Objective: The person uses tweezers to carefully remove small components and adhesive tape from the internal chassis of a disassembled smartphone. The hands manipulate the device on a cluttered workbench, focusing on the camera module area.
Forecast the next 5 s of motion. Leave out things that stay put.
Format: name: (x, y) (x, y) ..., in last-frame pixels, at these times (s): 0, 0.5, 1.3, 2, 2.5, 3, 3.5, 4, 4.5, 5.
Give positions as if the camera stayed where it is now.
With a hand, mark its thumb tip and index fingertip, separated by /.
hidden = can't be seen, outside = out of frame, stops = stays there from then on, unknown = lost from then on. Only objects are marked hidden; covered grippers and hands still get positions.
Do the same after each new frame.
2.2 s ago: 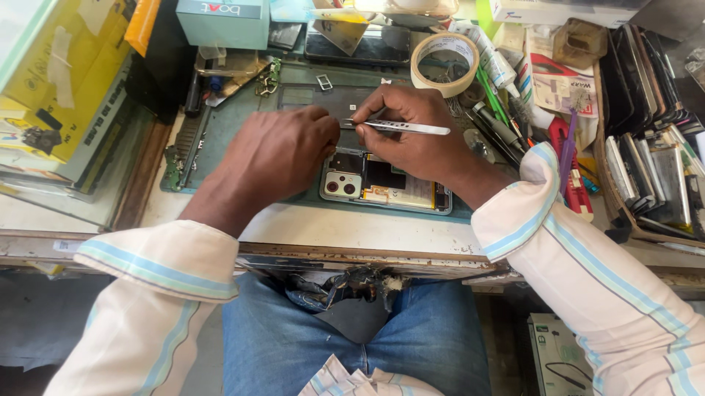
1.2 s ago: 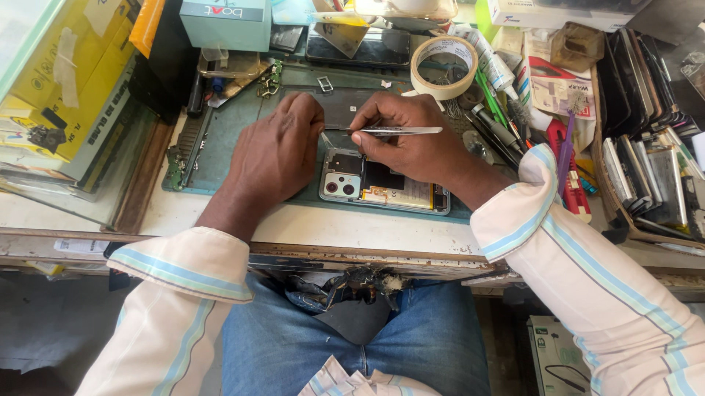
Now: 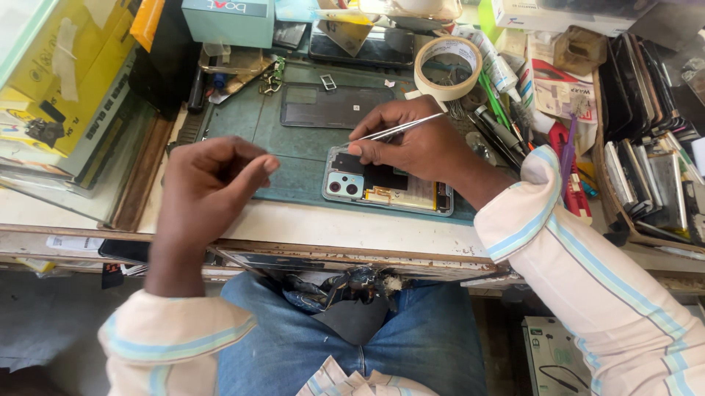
silver metal tweezers: (399, 129) (393, 131) (391, 125) (387, 124) (393, 129) (396, 140) (397, 141) (397, 144) (392, 147) (384, 154)
left hand: (274, 166)/(273, 167) (295, 177)/(287, 172) (326, 164)/(310, 160) (255, 172)/(232, 191) (330, 200)/(299, 186) (334, 204)/(301, 189) (333, 203)/(302, 190) (331, 203)/(301, 191) (330, 203)/(300, 191) (323, 190)/(313, 176)
right hand: (355, 153)/(356, 144) (354, 157)/(355, 149) (365, 148)/(354, 142) (367, 147)/(352, 136) (361, 156)/(356, 143) (361, 169)/(357, 160) (363, 169)/(360, 162) (363, 172)/(362, 166) (361, 175)/(357, 168) (357, 184)/(347, 169)

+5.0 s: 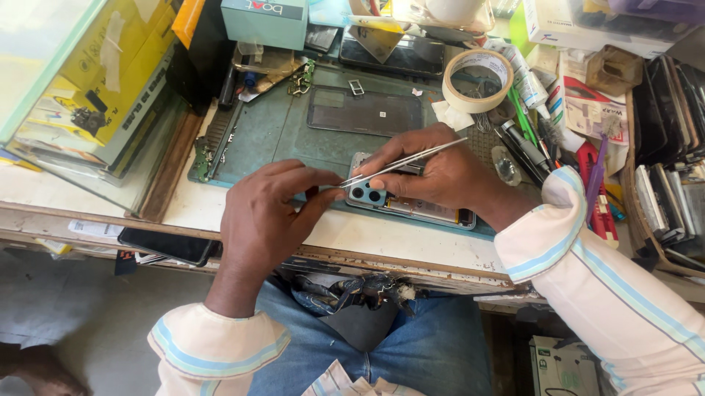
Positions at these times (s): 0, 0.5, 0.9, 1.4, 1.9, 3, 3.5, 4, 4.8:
silver metal tweezers: (405, 161) (416, 159) (416, 168) (418, 170) (418, 173) (417, 175) (418, 171) (430, 167) (426, 170)
left hand: (341, 193)/(333, 178) (293, 246)/(278, 251) (329, 205)/(335, 188) (331, 208)/(340, 193) (331, 208)/(339, 195) (332, 210)/(341, 195) (341, 209)/(344, 191) (347, 232)/(319, 234) (337, 213)/(343, 202)
right hand: (376, 189)/(367, 174) (384, 189)/(378, 179) (382, 201)/(376, 186) (383, 201)/(377, 188) (382, 201)/(375, 190) (378, 203)/(373, 191) (381, 201)/(372, 183) (391, 199)/(391, 190) (386, 203)/(384, 190)

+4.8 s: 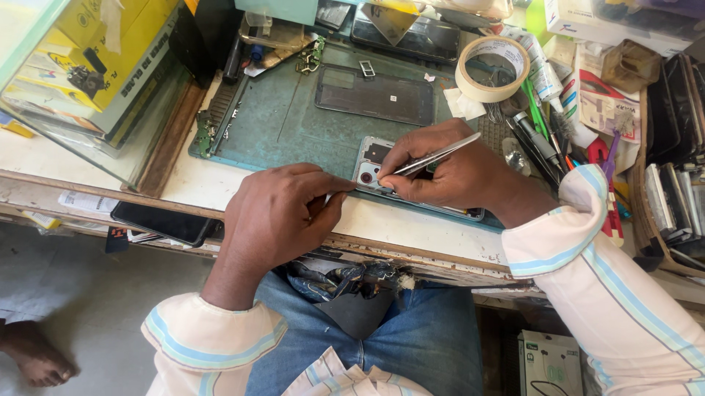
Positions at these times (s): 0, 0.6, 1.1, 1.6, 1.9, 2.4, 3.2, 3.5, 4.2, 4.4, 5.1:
silver metal tweezers: (432, 158) (431, 159) (436, 155) (436, 157) (438, 150) (430, 161) (435, 167) (434, 163) (461, 124) (449, 99) (435, 135)
left hand: (339, 199)/(345, 188) (337, 199)/(343, 188) (339, 197)/(344, 187) (338, 198)/(343, 188) (343, 199)/(346, 188) (341, 194)/(343, 185) (340, 197)/(351, 174) (343, 199)/(353, 177) (342, 265)/(317, 242) (354, 254)/(322, 224) (368, 217)/(347, 182)
right hand: (389, 190)/(388, 177) (389, 189)/(387, 175) (391, 187)/(391, 175) (397, 189)/(397, 179) (398, 183)/(396, 173) (395, 194)/(392, 182) (401, 204)/(396, 190) (401, 199)/(399, 185) (427, 153)/(413, 139) (420, 111)/(410, 101) (397, 146)/(392, 134)

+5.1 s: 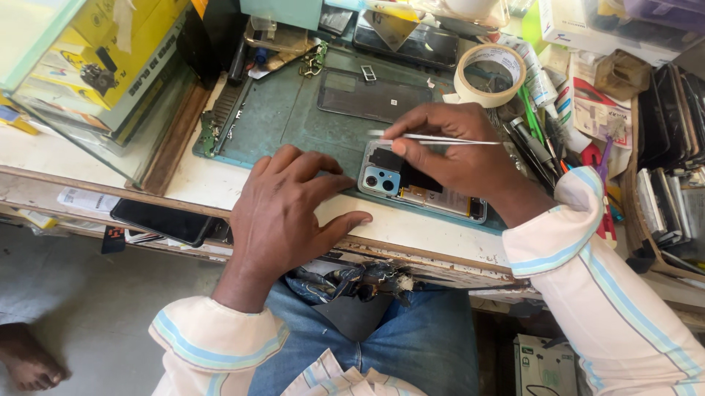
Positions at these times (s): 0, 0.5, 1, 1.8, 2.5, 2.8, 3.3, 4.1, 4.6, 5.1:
silver metal tweezers: (434, 139) (431, 162) (428, 164) (431, 153) (427, 134) (427, 131) (421, 132) (429, 140) (432, 155) (432, 169)
left hand: (367, 219)/(347, 184) (366, 218)/(348, 192) (366, 215)/(349, 190) (368, 218)/(358, 185) (362, 211)/(351, 190) (361, 204)/(346, 190) (368, 204)/(346, 189) (374, 206)/(348, 191) (379, 218)/(359, 192) (382, 225)/(363, 202)
right hand: (397, 150)/(392, 138) (391, 184)/(387, 170) (388, 185)/(386, 172) (390, 170)/(391, 160) (388, 143)/(390, 135) (388, 139)/(392, 135) (383, 144)/(388, 138) (392, 154)/(398, 147) (393, 162)/(396, 156) (396, 172)/(399, 166)

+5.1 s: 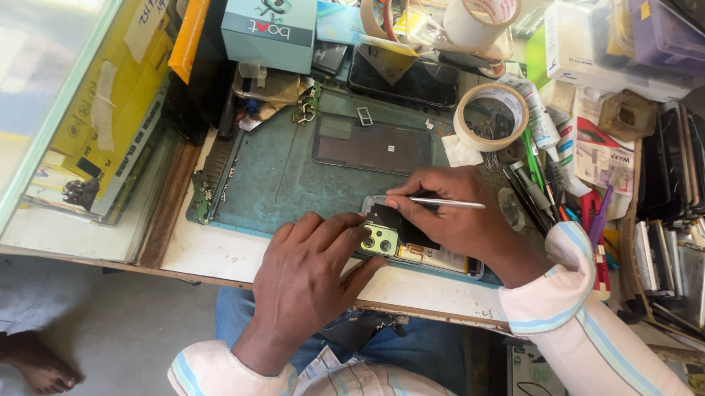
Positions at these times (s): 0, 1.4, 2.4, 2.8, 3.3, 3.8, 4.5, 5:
silver metal tweezers: (430, 201) (445, 191) (437, 194) (439, 191) stops
right hand: (393, 204)/(397, 197) (409, 202)/(406, 193) (399, 207)/(401, 197) (402, 204)/(402, 195) stops

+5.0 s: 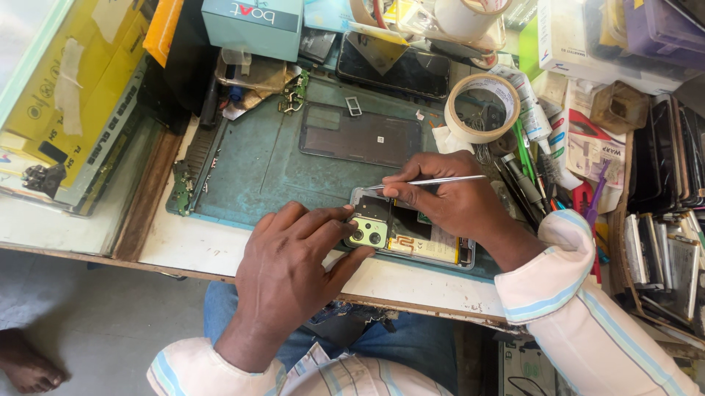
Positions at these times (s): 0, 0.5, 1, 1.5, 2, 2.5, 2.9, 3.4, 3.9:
right hand: (391, 193)/(393, 187) (385, 197)/(388, 187) (384, 194)/(391, 188) (382, 197)/(386, 188) (389, 190)/(394, 181) (401, 210)/(405, 202) (400, 209)/(406, 201) (398, 208)/(403, 201) (394, 212)/(395, 201)

